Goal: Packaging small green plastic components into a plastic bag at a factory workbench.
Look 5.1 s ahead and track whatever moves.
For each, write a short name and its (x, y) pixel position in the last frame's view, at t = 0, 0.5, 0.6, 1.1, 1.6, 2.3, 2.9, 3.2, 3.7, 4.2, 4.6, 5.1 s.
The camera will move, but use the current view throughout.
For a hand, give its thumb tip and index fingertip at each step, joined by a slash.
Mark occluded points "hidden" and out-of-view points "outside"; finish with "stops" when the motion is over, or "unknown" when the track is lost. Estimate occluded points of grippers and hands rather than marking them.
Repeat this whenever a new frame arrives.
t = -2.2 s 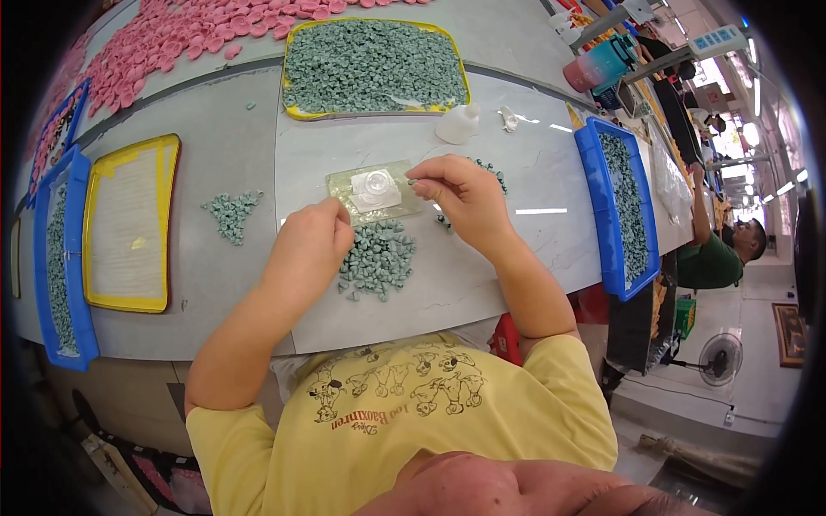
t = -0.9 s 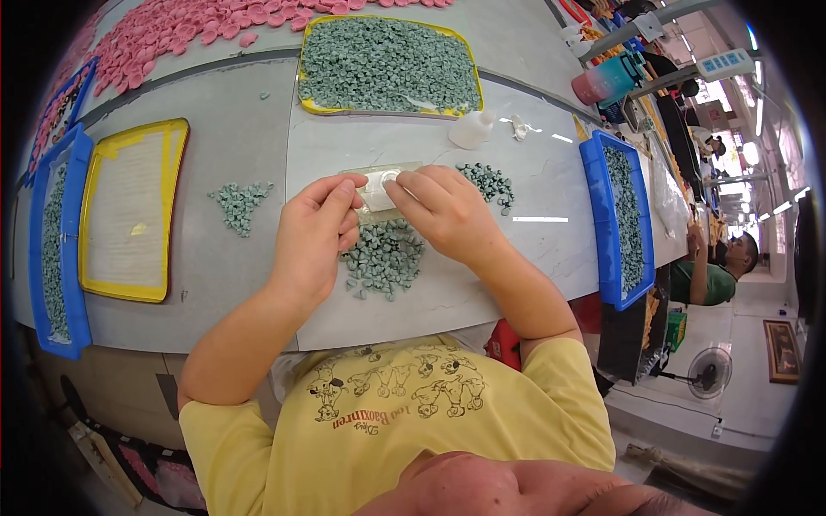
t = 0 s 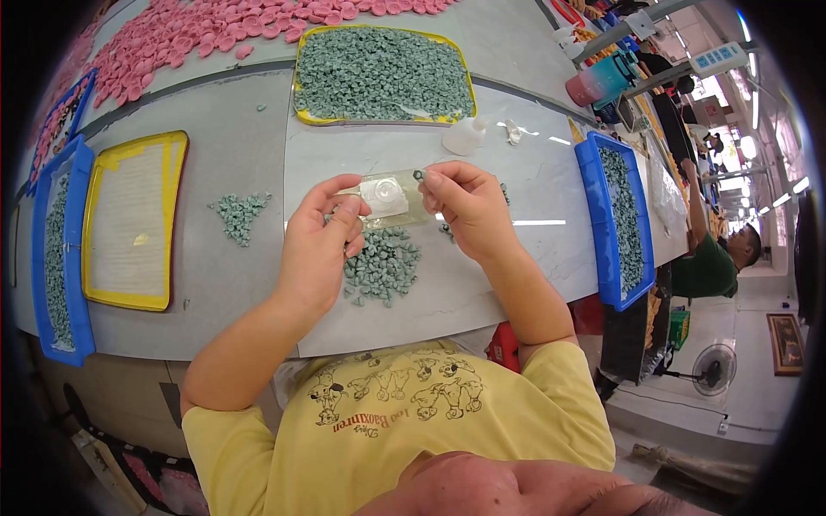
small white squeeze bottle: (465, 135) (465, 135) (465, 135) (465, 135) (465, 135) (465, 135) (465, 135) (465, 135) (467, 138) (431, 169) stops
small dark green ring piece: (418, 175) (413, 190) (403, 203) (380, 230) (365, 232) hidden hidden hidden hidden hidden hidden hidden
small light green plastic piece: hidden (374, 218) (373, 222) (376, 232) (362, 236) hidden hidden hidden hidden hidden hidden hidden
left hand: (353, 195)/(364, 184) (362, 192)/(363, 231) (365, 193)/(358, 238) (370, 200)/(351, 252) (351, 206)/(354, 252) (402, 217)/(380, 254) (381, 196)/(373, 196) (383, 213)/(378, 187) (382, 207)/(373, 186) (368, 171)/(372, 182) (366, 175)/(374, 188) (367, 179)/(378, 192)
right hand: (429, 178)/(422, 177) (422, 196)/(421, 190) (412, 210)/(414, 200) (397, 241)/(392, 229) (380, 247)/(373, 232) (465, 196)/(464, 184) (436, 255)/(419, 245) (519, 172)/(517, 151) (487, 153)/(497, 130) (474, 179)/(457, 158) (477, 178)/(454, 157) (474, 178)/(446, 158)

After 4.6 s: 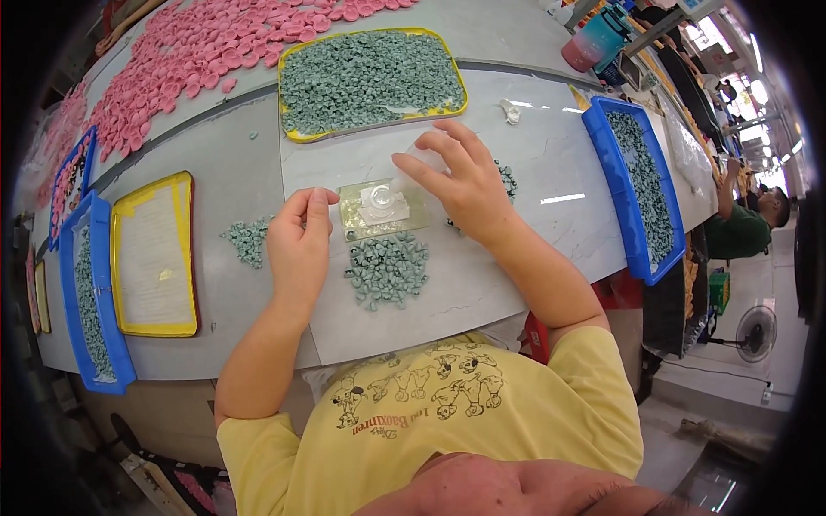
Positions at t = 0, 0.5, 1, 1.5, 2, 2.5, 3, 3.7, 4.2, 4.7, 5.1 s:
small white squeeze bottle: (421, 161) (417, 162) (416, 163) (413, 160) (415, 163) (419, 151) (413, 138) stops
left hand: (319, 194)/(334, 204) (321, 198)/(337, 207) (318, 200)/(335, 210) (320, 199)/(337, 211) (310, 204)/(320, 202) (317, 206)/(325, 199) (322, 202)/(340, 207) (330, 216)/(343, 216) (351, 237)/(352, 243) (366, 236)/(382, 248) (364, 235)/(376, 241)
right hand: (441, 172)/(404, 157) (438, 173)/(395, 160) (430, 176)/(390, 166) (429, 171)/(390, 160) (432, 175)/(393, 164) (414, 168)/(412, 134) (425, 150)/(434, 116) (446, 188)/(438, 177) (434, 185)/(431, 170) (399, 247)/(372, 231) (386, 244)/(374, 230)

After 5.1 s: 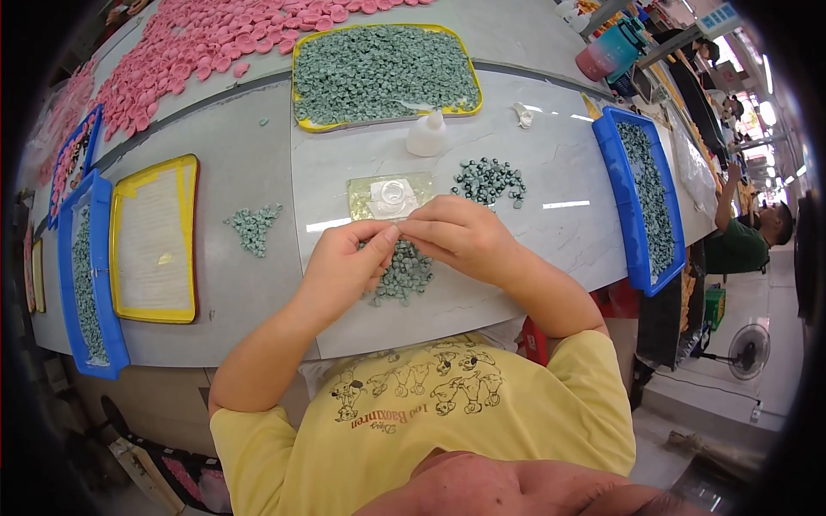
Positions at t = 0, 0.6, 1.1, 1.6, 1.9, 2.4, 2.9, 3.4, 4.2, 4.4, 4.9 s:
small dark green ring piece: hidden (400, 194) (392, 194) (388, 204) (372, 215) (356, 230) (348, 234) hidden hidden hidden hidden
small light green plastic piece: hidden hidden (361, 216) hidden hidden hidden (346, 237) hidden hidden hidden hidden
left hand: (393, 230)/(403, 237) (361, 213)/(372, 205) (350, 204)/(354, 220) (340, 197)/(343, 238) (345, 202)/(344, 242) unknown
right hand: (414, 241)/(406, 227) (430, 214)/(411, 193) (421, 213)/(402, 192) (399, 210)/(396, 201) (384, 224)/(383, 217) (374, 245)/(366, 229) (365, 246)/(352, 232) (405, 218)/(389, 203) (426, 192)/(416, 182) (408, 220)/(399, 205) (405, 229)/(395, 216)

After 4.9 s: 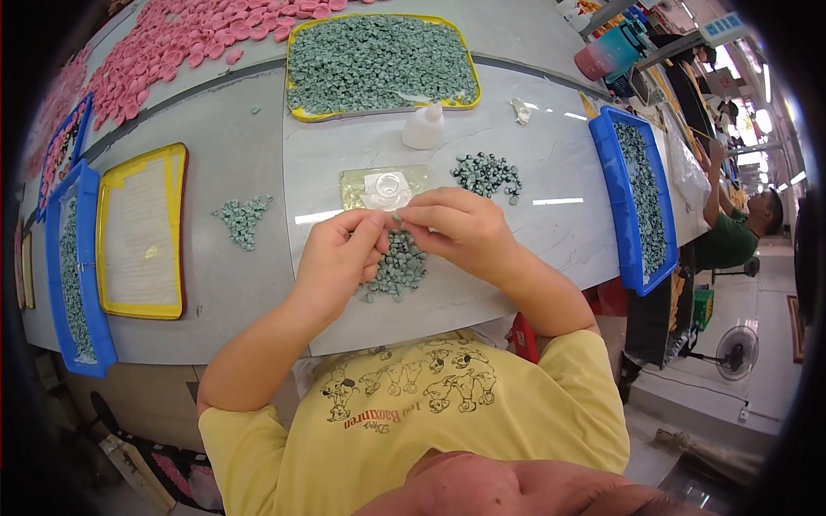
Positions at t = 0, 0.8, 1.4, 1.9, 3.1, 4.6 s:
small dark green ring piece: (396, 215) (382, 188) (381, 201) (358, 229) (372, 225) (402, 220)
small light green plastic piece: hidden hidden (351, 223) (354, 232) (368, 229) (397, 222)
left hand: (378, 214)/(391, 228) (341, 199)/(342, 205) (340, 192)/(338, 239) (349, 203)/(327, 254) (354, 222)/(361, 259) (383, 217)/(385, 251)
right hand: (415, 225)/(407, 211) (411, 208)/(391, 189) (390, 208)/(391, 204) (377, 244)/(366, 231) (387, 232)/(381, 216) (416, 227)/(409, 212)

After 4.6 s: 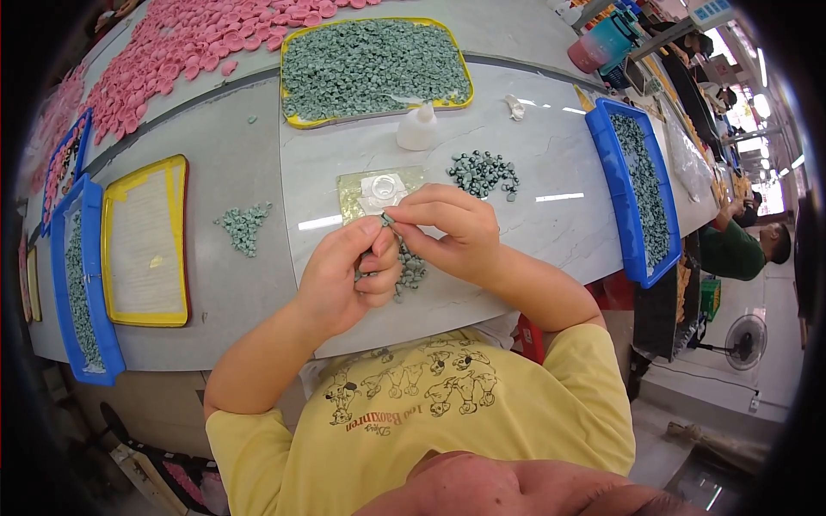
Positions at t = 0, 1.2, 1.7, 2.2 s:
left hand: (369, 218)/(372, 251) (387, 220)/(401, 229) (379, 219)/(393, 218) (364, 220)/(378, 214)
right hand: (402, 226)/(393, 211) (420, 220)/(405, 209) (399, 228)/(383, 208) (406, 211)/(394, 197)

